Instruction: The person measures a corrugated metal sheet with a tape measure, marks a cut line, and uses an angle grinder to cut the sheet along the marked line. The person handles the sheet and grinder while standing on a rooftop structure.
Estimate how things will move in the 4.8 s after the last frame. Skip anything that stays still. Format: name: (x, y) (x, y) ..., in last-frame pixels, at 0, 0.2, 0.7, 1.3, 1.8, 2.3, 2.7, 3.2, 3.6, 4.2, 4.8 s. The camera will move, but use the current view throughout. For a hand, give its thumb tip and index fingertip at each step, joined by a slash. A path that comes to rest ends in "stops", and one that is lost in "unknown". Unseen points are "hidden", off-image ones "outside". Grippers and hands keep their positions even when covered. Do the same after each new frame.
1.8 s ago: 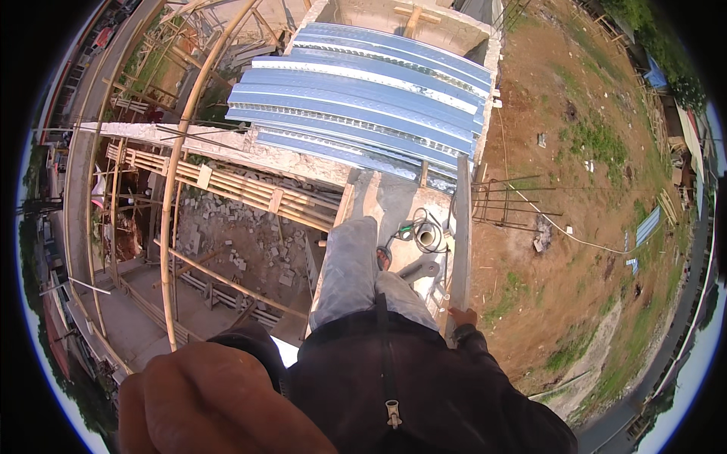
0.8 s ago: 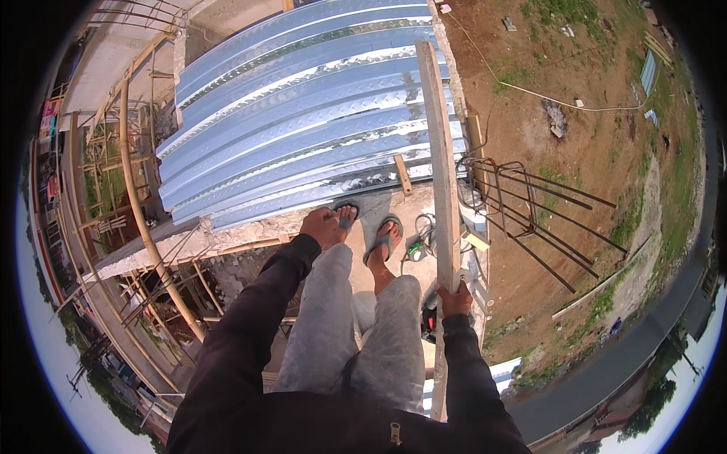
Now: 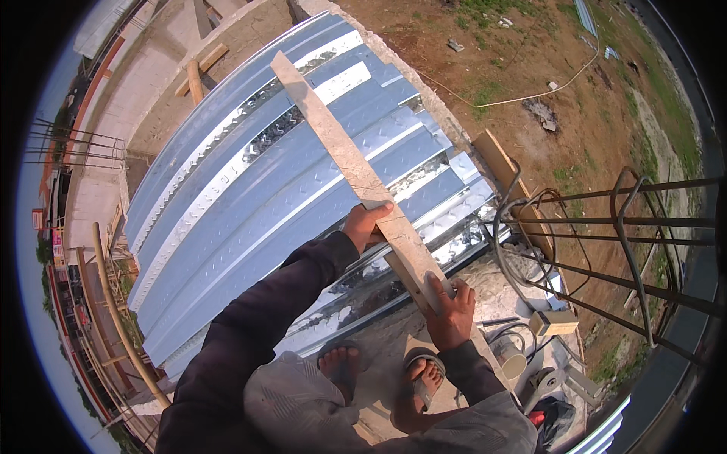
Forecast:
long wooden plank: (381, 210) (416, 254) (431, 303) (390, 320) (395, 263) (380, 216) (366, 186) (355, 200) (348, 204) (342, 200) (341, 195)
left hand: (390, 200)/(392, 204) (380, 192)/(387, 199) (360, 181)/(368, 185) (334, 182)/(347, 183) (359, 189)/(364, 196) (350, 281)/(347, 254) (349, 280)/(351, 259) (326, 262)/(316, 236) (313, 140)/(321, 146) (310, 146)/(316, 150) (322, 147)/(318, 148)
right hand: (433, 304)/(432, 273) (436, 299)/(439, 269) (517, 374)/(524, 367) (463, 383)/(480, 381) (489, 332)/(491, 322) (472, 324)/(483, 307) (430, 333)/(448, 294) (425, 349)/(446, 314) (410, 365)/(430, 328) (425, 350)/(433, 327) (427, 351)/(434, 328)

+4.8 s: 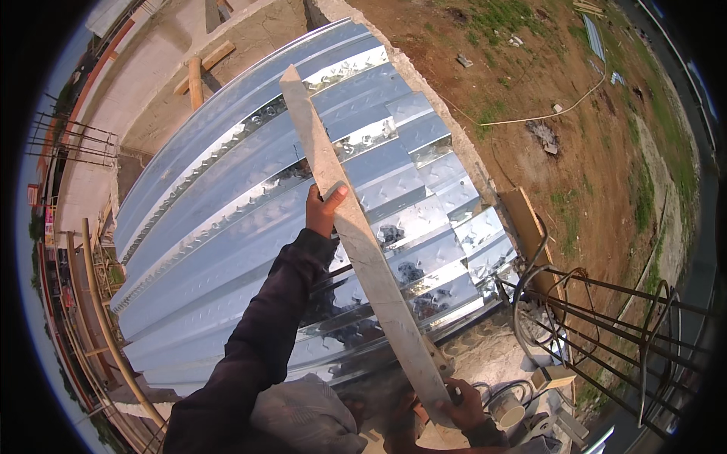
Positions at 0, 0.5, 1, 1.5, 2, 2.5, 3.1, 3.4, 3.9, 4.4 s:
long wooden plank: (359, 241) (366, 263) (364, 254) (363, 238) (360, 231) (360, 217) (365, 254) (366, 263) (361, 283) (360, 319)
black marker pen: hidden (453, 389) (459, 387) (459, 385) (456, 228) (339, 116) (466, 332) (445, 360) (463, 358) (551, 409)
left hand: (343, 185)/(336, 181) (338, 179)/(335, 171) (340, 179)/(334, 174) (348, 185)/(339, 181) (349, 189)/(336, 187) (353, 186)/(341, 183) (341, 180)/(331, 178) (335, 179)/(329, 173) (331, 174)/(324, 170) (312, 164)/(314, 167)
right hand: (436, 404)/(445, 382) (439, 401)/(446, 375) (441, 399)/(449, 374) (441, 400)/(446, 376) (459, 210)/(453, 227) (329, 118)/(334, 115) (446, 331)/(453, 321) (428, 366)/(434, 350) (456, 361)/(461, 353) (537, 412)/(539, 414)

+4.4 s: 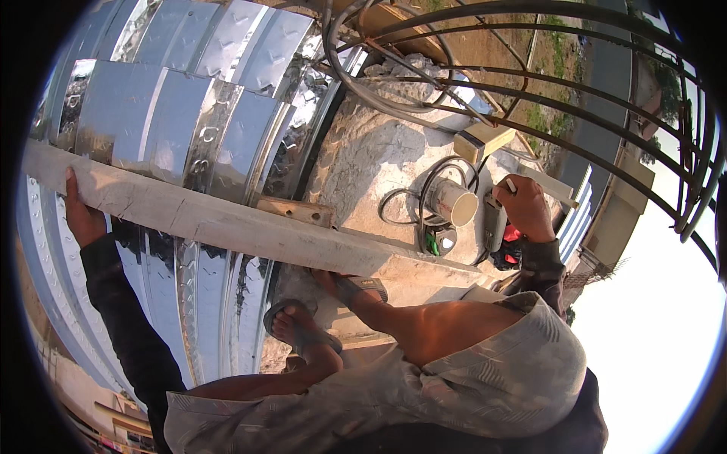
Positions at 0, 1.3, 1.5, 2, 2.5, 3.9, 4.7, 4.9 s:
long wooden plank: (233, 225) (106, 215) (106, 215) (106, 215) (136, 165) (120, 162) (153, 167) (167, 175)
green and black tape measure: (441, 239) (373, 201) (354, 188) (256, 172) outside hidden outside outside
black marker pen: (509, 185) (417, 227) hidden hidden hidden hidden hidden hidden
left hand: (69, 176)/(80, 168) (339, 236)/(332, 179) (313, 232)/(295, 185) (158, 263)/(168, 234) (85, 178)/(69, 199) (111, 168)/(103, 182) (108, 165)/(101, 183) (105, 165)/(98, 185)
right hand: (492, 197)/(498, 197) (400, 205)/(416, 167) (364, 242)/(371, 147) (230, 254)/(165, 212) outside unknown

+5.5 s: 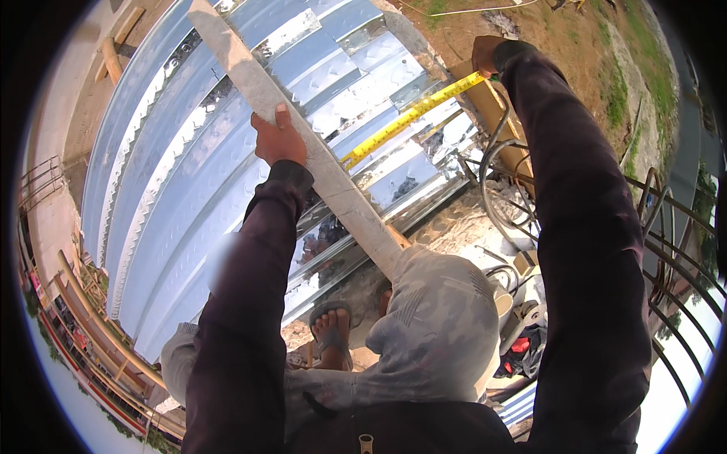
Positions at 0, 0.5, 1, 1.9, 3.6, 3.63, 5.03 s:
long wooden plank: (309, 151) (310, 149) (316, 163) (321, 191) (308, 166) (310, 165) (290, 118)
green and black tape measure: (492, 73) (493, 75) (509, 76) hidden hidden hidden hidden
black marker pen: hidden hidden hidden hidden (374, 206) (376, 206) (278, 72)
left hand: (281, 107)/(261, 112) (281, 106)/(260, 113) (280, 101)/(257, 110) (269, 101)/(250, 115) (279, 110)/(258, 115) (279, 110)/(258, 114) (296, 113)/(270, 114)
right hand: (492, 74)/(480, 70) (491, 77)/(481, 72) (500, 68)/(494, 59) (488, 311)/(491, 306) (382, 221)/(384, 216) (382, 222)/(383, 218) (274, 78)/(273, 72)

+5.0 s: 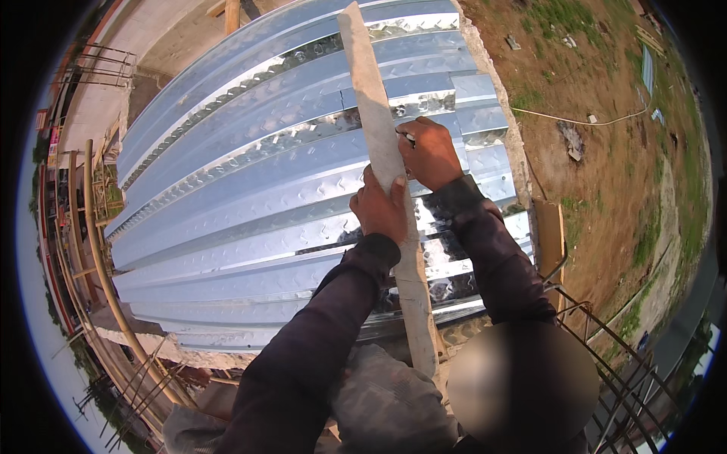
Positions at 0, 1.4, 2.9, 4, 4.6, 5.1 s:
long wooden plank: (391, 182) (398, 203) (456, 382) (549, 259) (485, 249) (408, 231)
black marker pen: (407, 137) (451, 307) (490, 436) hidden hidden (440, 301)
corrugated metal sheet: (290, 187) (290, 187) (290, 187) (284, 224) (168, 95) (119, 134)
left hand: (400, 182)/(374, 167) (399, 159)/(372, 151) (499, 211)/(502, 210) (325, 319)/(343, 304) unknown
right hand: (401, 142)/(401, 134) (411, 343)/(442, 312) (444, 448)/(479, 438) (459, 426)/(483, 418) (459, 407)/(486, 393) (409, 308)/(435, 283)

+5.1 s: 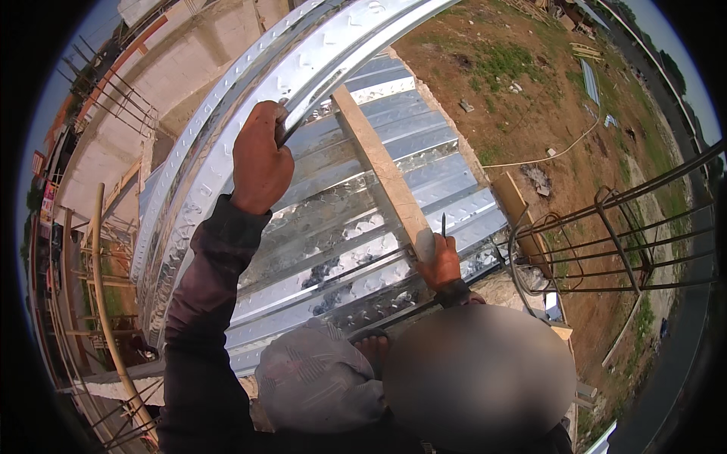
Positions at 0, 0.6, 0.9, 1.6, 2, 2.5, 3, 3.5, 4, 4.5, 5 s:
long wooden plank: (409, 216) (428, 282) stops
black marker pen: (443, 229) (519, 319) hidden hidden hidden hidden hidden (516, 389) (516, 389) hidden hidden
corrugated metal sheet: (256, 96) (336, 188) (336, 183) (334, 202) stops
grey corded angle grinder: (541, 400) (541, 400) (541, 400) (543, 400) (540, 398) (591, 302) (485, 203) (622, 344) (604, 449) (653, 319) (528, 194)
left hand: (276, 146)/(283, 122) (356, 251)/(364, 238) (357, 264)/(364, 253) (366, 281)/(374, 267) (356, 287)/(365, 268) (465, 325)/(481, 298) (514, 284)/(536, 253) (455, 363)/(483, 349) (456, 358)/(479, 353) (484, 368)/(505, 345) (469, 392)/(492, 323)
right hand: (423, 265)/(437, 237) (499, 337)/(509, 323) (460, 358)/(479, 342) (528, 394)/(532, 392) (523, 404)/(542, 401) (562, 334)/(597, 290) (498, 167)/(460, 143) (616, 358)/(634, 311) outside/(623, 435) (649, 335)/(671, 285) (522, 187)/(514, 172)

